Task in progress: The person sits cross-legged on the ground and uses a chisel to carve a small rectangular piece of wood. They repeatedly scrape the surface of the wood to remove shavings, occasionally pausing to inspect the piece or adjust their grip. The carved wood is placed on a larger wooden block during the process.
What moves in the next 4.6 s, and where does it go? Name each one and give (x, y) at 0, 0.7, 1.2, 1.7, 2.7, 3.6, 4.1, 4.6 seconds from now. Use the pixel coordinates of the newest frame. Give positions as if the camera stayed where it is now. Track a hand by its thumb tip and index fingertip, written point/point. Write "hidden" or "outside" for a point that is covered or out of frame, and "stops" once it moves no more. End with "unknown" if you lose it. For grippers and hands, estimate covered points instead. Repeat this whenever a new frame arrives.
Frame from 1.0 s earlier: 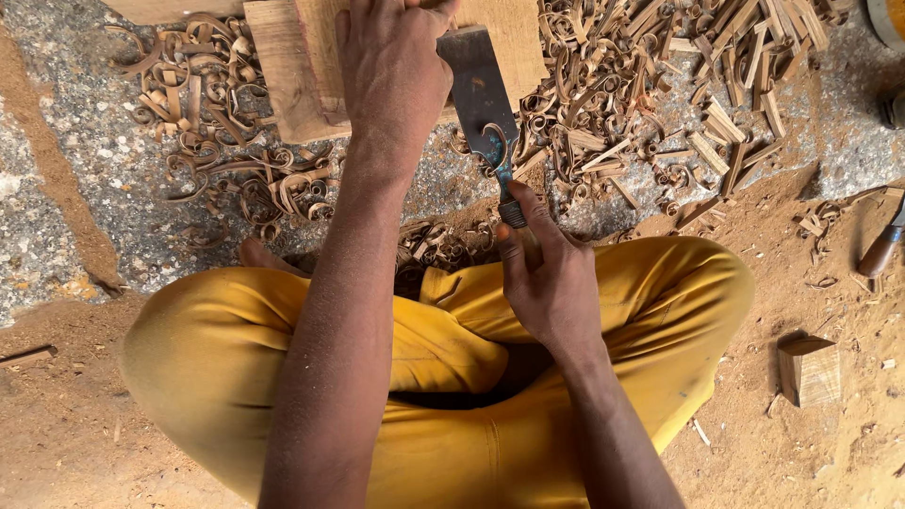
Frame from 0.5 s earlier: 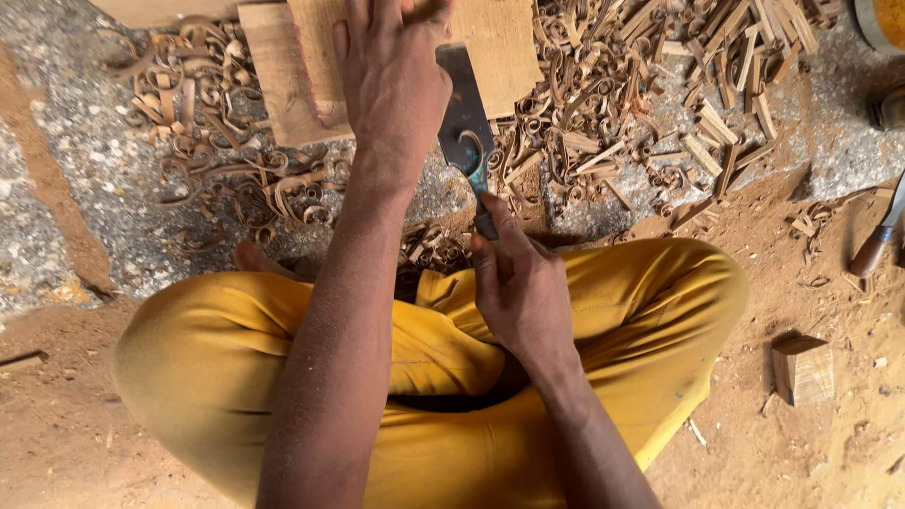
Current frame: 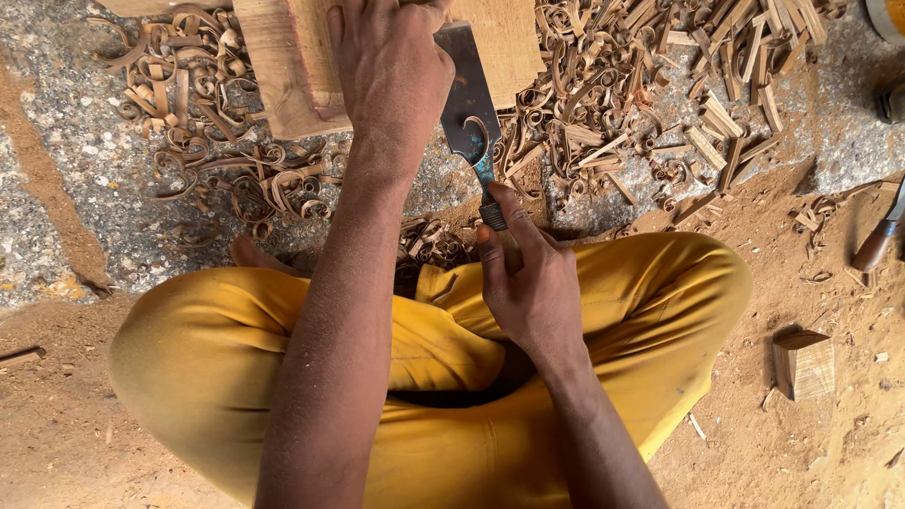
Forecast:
wide flat chisel: (479, 153) (460, 134) (461, 70) (548, 177) (515, 165) (490, 146) stops
small thin rectangular wood piece: hidden hidden hidden outside (447, 7) (448, 4) (450, 10) (450, 13)
left hand: (428, 41)/(436, 7) (466, 87)/(463, 54) (440, 70)/(459, 15) (445, 36)/(446, 8) (413, 45)/(444, 1) (423, 50)/outside (425, 48)/outside (426, 46)/outside
right hand: (483, 235)/(496, 182) (471, 211)/(479, 160) (461, 158)/(477, 109) (542, 252)/(562, 211) (512, 246)/(529, 197) (494, 227)/(501, 173) (490, 237)/(503, 186) (489, 233)/(504, 181)

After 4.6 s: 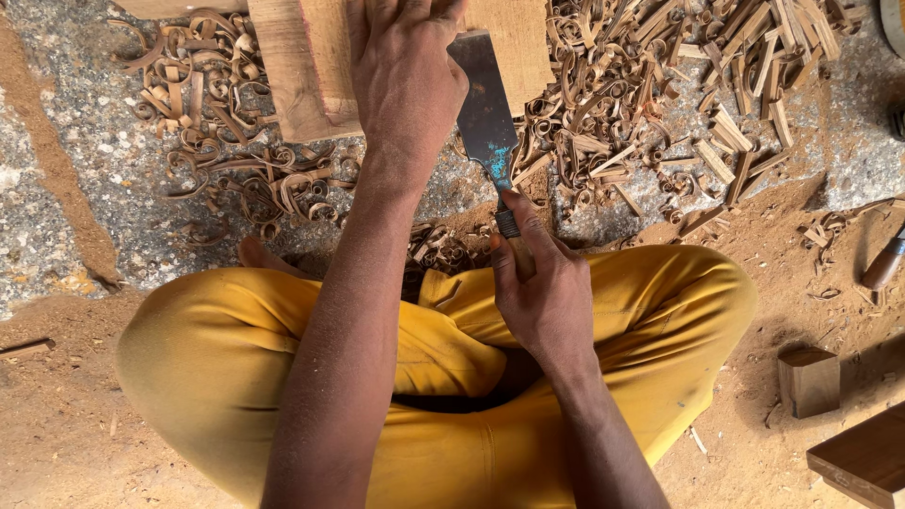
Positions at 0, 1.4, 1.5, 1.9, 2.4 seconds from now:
wide flat chisel: (495, 156) (483, 97) (494, 84) (542, 168) (505, 157)
left hand: (436, 50)/outside (469, 61)/(482, 16) (459, 60)/(491, 9) (436, 58)/(467, 2) (435, 61)/outside
right hand: (494, 240)/(510, 189) (478, 180)/(495, 125) (485, 170)/(502, 126) (532, 249)/(552, 207) (504, 242)/(517, 194)

